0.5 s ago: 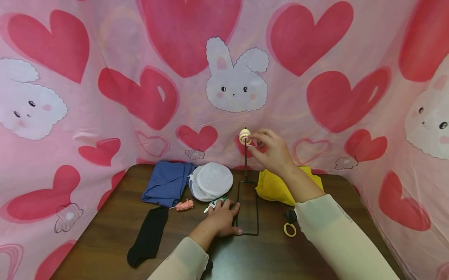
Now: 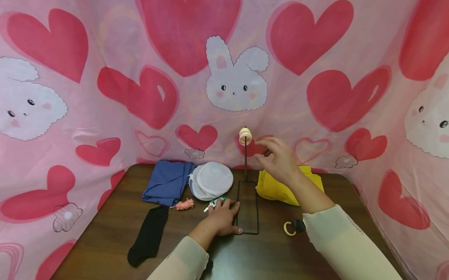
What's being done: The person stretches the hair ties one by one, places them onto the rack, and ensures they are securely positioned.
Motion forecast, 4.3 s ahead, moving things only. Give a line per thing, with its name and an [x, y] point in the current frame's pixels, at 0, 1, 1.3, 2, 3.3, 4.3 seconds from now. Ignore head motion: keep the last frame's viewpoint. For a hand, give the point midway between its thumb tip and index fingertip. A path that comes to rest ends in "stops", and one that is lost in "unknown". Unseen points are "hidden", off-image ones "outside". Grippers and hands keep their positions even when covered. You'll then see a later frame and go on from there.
yellow hair tie: [289, 229] [289, 229] [289, 229] [287, 224] [251, 179] [248, 144]
right hand: [256, 150] [283, 213] [286, 227] [287, 227] [251, 182] [246, 148]

